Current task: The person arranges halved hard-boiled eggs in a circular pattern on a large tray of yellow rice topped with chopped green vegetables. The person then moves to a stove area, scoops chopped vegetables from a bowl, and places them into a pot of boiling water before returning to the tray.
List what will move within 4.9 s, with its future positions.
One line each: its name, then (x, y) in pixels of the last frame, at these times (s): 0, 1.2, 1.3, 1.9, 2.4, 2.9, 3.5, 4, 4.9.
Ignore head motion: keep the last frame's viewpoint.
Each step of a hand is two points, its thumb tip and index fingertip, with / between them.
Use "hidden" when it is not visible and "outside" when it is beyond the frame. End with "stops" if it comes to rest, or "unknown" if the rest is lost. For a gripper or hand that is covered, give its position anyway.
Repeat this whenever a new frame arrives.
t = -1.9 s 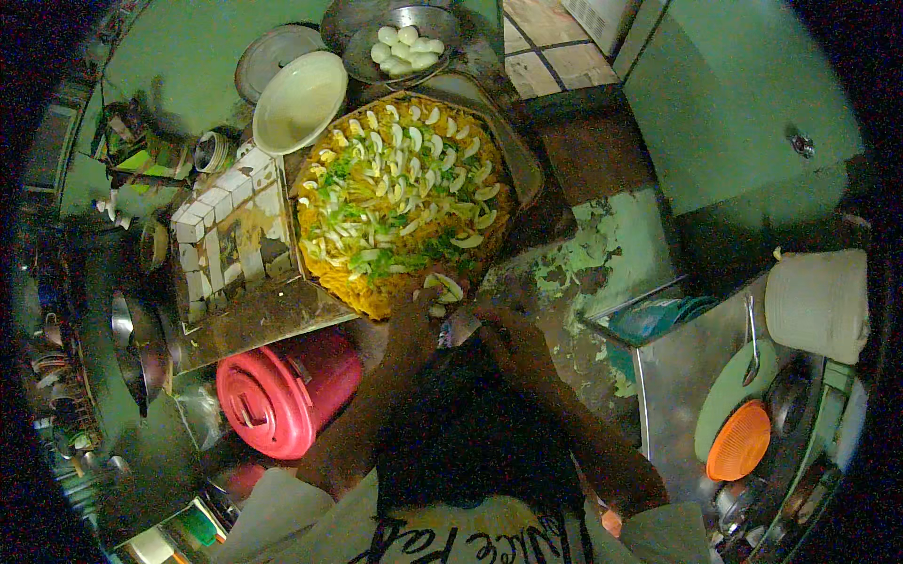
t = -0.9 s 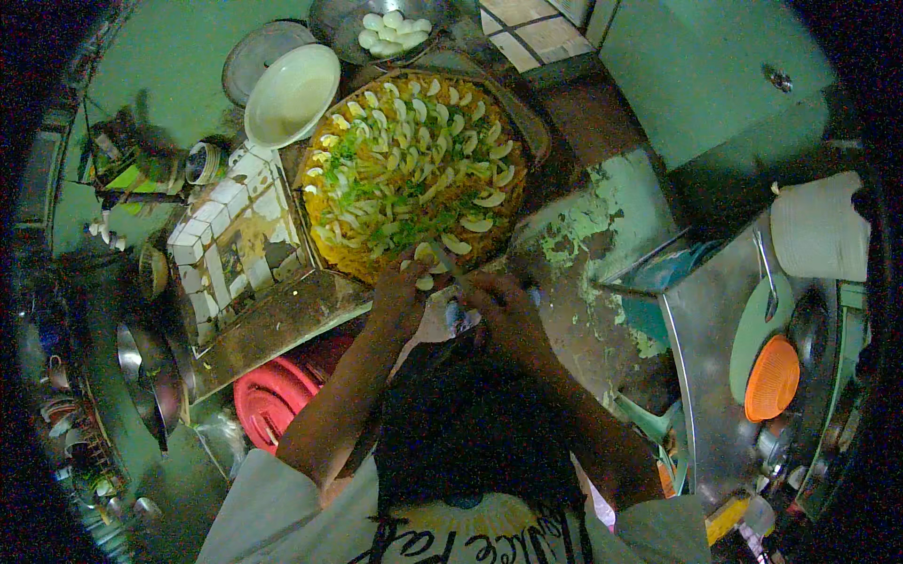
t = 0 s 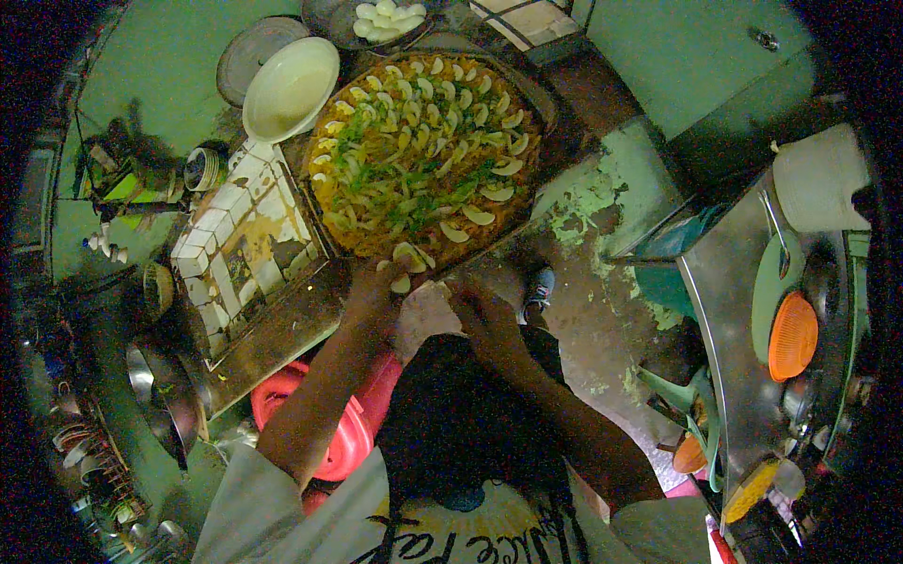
small kitchen knife: (440, 286) (380, 266) (371, 271) (357, 276) (493, 191) (496, 222) (467, 264) (442, 269) (485, 190)
peeled hard-boiled egg: (405, 264) (354, 251) (349, 256) (334, 258) (466, 205) (463, 235) (436, 260) (412, 263) (336, 251)
left hand: (407, 262)/(411, 250) (354, 250)/(354, 245) (354, 259)/(355, 248) (336, 252)/(345, 244) (469, 195)/(465, 181) (464, 225)/(465, 215) (431, 240)/(436, 232) (408, 239)/(413, 233) (346, 228)/(346, 224)
right hand: (454, 301)/(454, 287) (386, 289)/(382, 279) (382, 299)/(379, 289) (377, 290)/(377, 278) (519, 205)/(513, 200) (519, 231)/(510, 221) (494, 263)/(487, 245) (460, 278)/(458, 265) (505, 218)/(498, 213)

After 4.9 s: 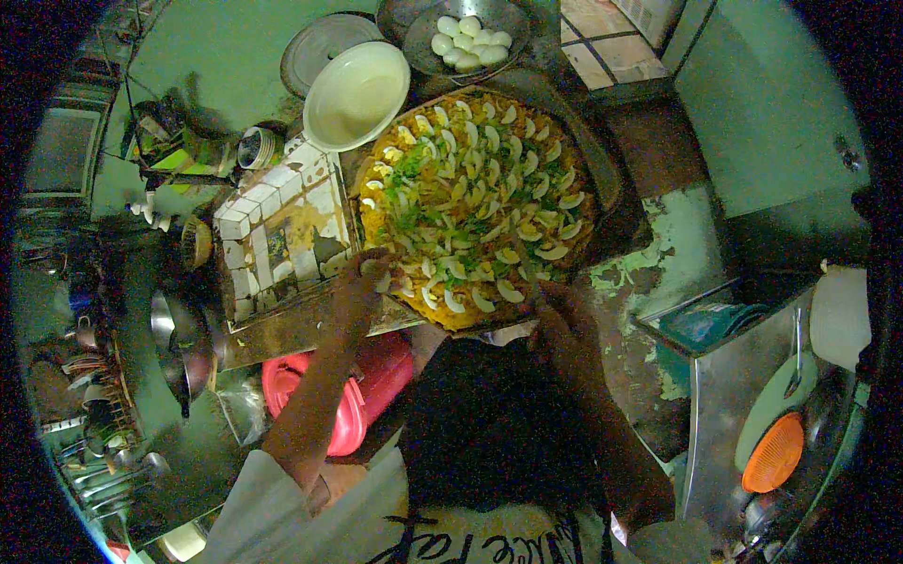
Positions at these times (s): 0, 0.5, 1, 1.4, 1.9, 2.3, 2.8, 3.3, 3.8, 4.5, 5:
small kitchen knife: (528, 268) (421, 310) (411, 269) (383, 272) (456, 280) (448, 290) (447, 263) (434, 252) (415, 244) (445, 266) (461, 251)
peeled hard-boiled egg: (377, 275) (412, 270) (398, 249) (390, 237) (450, 245) (453, 242) (446, 233) (431, 227) (414, 218) (451, 230) (432, 211)
left hand: (390, 257)/(392, 249) (411, 271)/(422, 259) (396, 250)/(408, 244) (382, 244)/(397, 233) (440, 248)/(451, 248) (453, 242)/(464, 238) (441, 231)/(455, 228) (429, 227)/(441, 223) (408, 216)/(418, 212) (442, 225)/(457, 225) (432, 209)/(434, 200)
right hand: (538, 304)/(534, 291) (426, 333)/(433, 313) (404, 299)/(409, 289) (387, 289)/(392, 279) (453, 304)/(463, 293) (453, 307)/(458, 296) (442, 290)/(446, 278) (422, 280)/(432, 268) (406, 271)/(411, 259) (442, 284)/(451, 269) (468, 282)/(468, 270)

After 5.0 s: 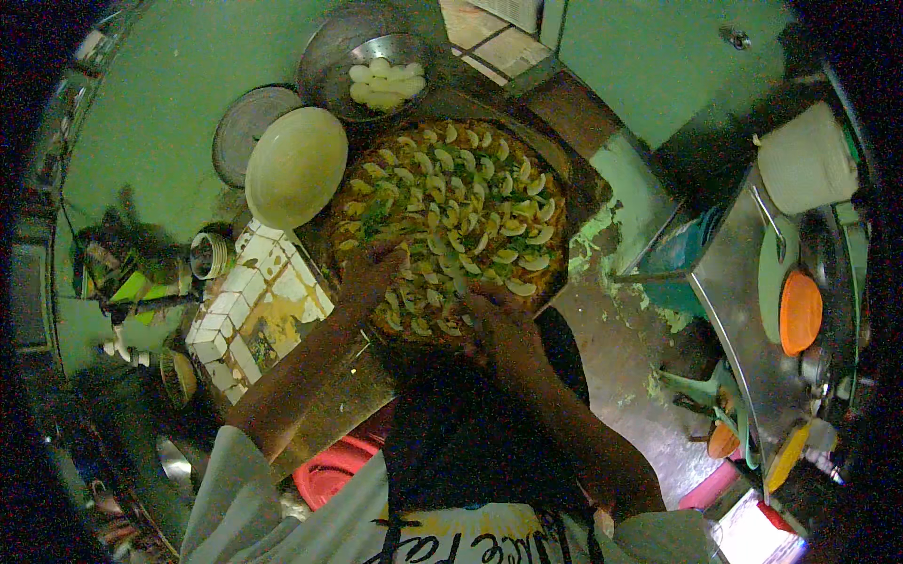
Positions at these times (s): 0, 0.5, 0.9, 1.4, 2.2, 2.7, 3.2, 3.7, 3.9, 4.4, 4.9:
octagonal tray of yellow food topped with egg slices: (449, 233) (454, 232) (466, 227) (455, 223) (449, 224) stops
small kitchen knife: (454, 272) hidden hidden hidden (503, 325) (633, 173) (665, 208) (566, 257) (545, 316) (537, 328) (475, 320)
peeled hard-boiled egg: hidden hidden hidden hidden hidden hidden (404, 83) (486, 287) (518, 315) (512, 328) (438, 353)
left hand: (402, 251)/(399, 243) (349, 234)/(339, 220) (357, 199)/(354, 196) (371, 208)/(362, 193) (484, 353)/(486, 331) (394, 94)/(386, 84) (404, 79)/(407, 67) (475, 278)/(471, 264) (531, 314)/(502, 293) (525, 329)/(506, 304) (430, 348)/(436, 324)
right hand: (475, 297)/(467, 288) (583, 293)/(575, 279) (565, 303)/(560, 297) (577, 282)/(569, 267) (480, 87)/(468, 93) (633, 195)/(623, 192) (654, 236)/(646, 226) (584, 299)/(573, 284) (578, 344)/(565, 328) (552, 351)/(541, 333) (493, 357)/(486, 345)

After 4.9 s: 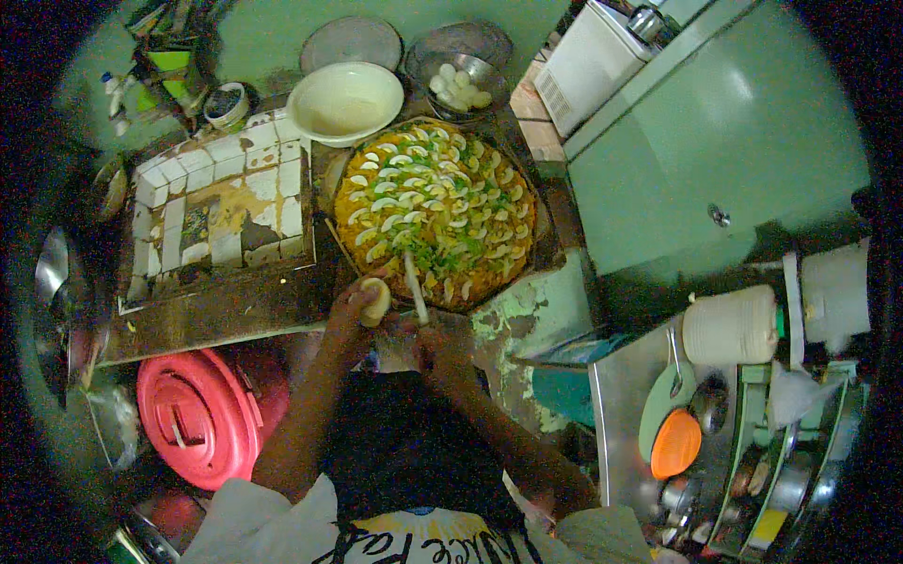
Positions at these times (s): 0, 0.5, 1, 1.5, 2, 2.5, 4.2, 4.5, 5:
small kitchen knife: (416, 293) (452, 323) (470, 296) (484, 291) (495, 287) (475, 298) (405, 301) (411, 275) (398, 282)
peeled hard-boiled egg: (374, 300) (438, 306) (439, 294) (449, 291) (460, 287) (441, 286) (380, 272) (388, 263) (370, 263)
left hand: (374, 290)/(384, 278) (438, 301)/(441, 288) (438, 289)/(437, 283) (450, 289)/(446, 280) (465, 283)/(462, 278) (439, 279)/(437, 277) (388, 260)/(390, 257) (392, 254)/(392, 249) (374, 251)/(374, 248)
right hand: (416, 331)/(411, 320) (463, 354)/(463, 340) (484, 315)/(476, 306) (501, 313)/(497, 301) (514, 305)/(507, 293) (493, 312)/(488, 299) (416, 318)/(417, 305) (413, 302)/(411, 295) (403, 305)/(407, 291)

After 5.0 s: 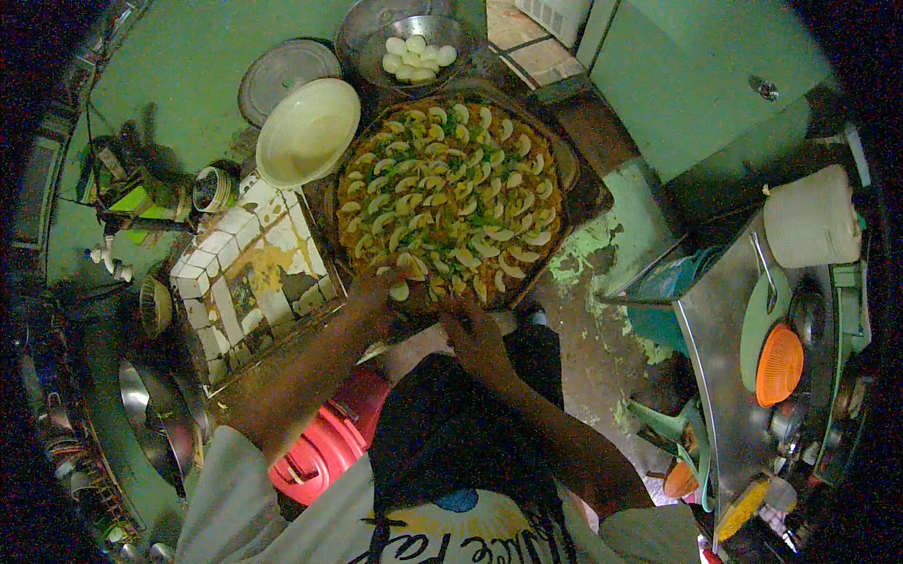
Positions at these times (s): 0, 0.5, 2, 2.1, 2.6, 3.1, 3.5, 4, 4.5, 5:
small kitchen knife: (433, 293) (435, 279) (462, 263) (461, 258) (494, 219) (571, 206) (578, 142) (493, 88) (418, 54) (416, 65)
peeled hard-boiled egg: (405, 276) (407, 263) (429, 261) (425, 258) (399, 229) (384, 205) (478, 312) (392, 76) hidden hidden
left hand: (403, 264)/(405, 258) (405, 247)/(408, 243) (430, 239)/(440, 234) (425, 235)/(436, 231) (421, 221)/(417, 211) (397, 199)/(392, 189) (481, 298)/(480, 285) (397, 71)/(389, 69) (296, 230)/(298, 224) (451, 332)/(466, 325)
right hand: (444, 316)/(447, 298) (444, 302)/(444, 291) (477, 277)/(477, 267) (473, 271)/(474, 263) (512, 242)/(505, 236) (577, 231)/(569, 225) (585, 182)/(579, 171) (570, 199)/(566, 188) (457, 59)/(447, 48) (593, 220)/(589, 212)

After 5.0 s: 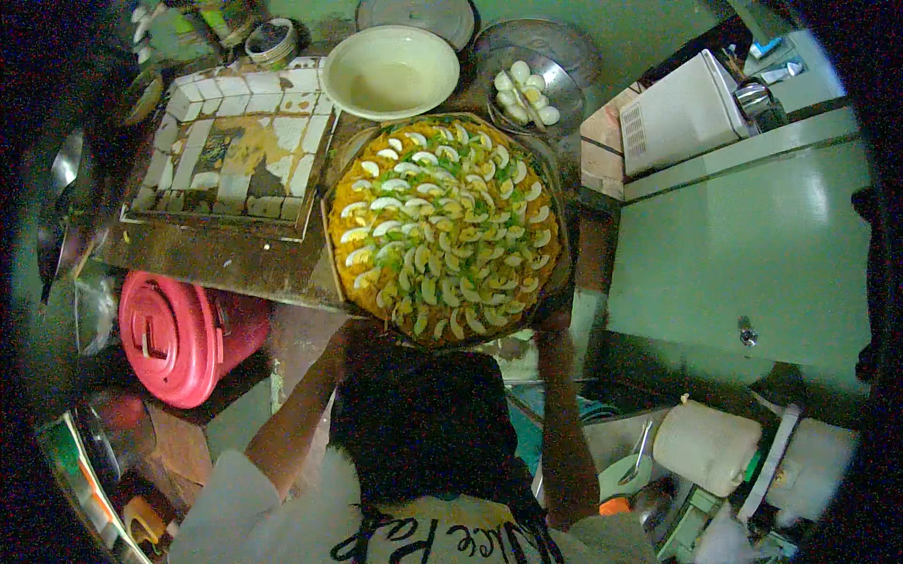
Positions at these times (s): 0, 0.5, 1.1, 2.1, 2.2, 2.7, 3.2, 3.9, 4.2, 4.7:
octagonal tray of yellow food topped with egg slices: (444, 231) (444, 225) (444, 225) (491, 361) (496, 351) (502, 325) (504, 331) (504, 321) (506, 301) (494, 316)
left hand: (360, 324)/(376, 326) (387, 311)/(417, 322) (390, 286)/(427, 276) unknown
right hand: (537, 323)/(538, 313) (456, 306)/(444, 295) (460, 310)/(452, 295) (540, 436)/(540, 420) (544, 420)/(545, 402) (565, 387)/(571, 364) (565, 412)/(573, 389) (565, 409)/(578, 383) (572, 388)/(575, 368) (563, 388)/(580, 358)

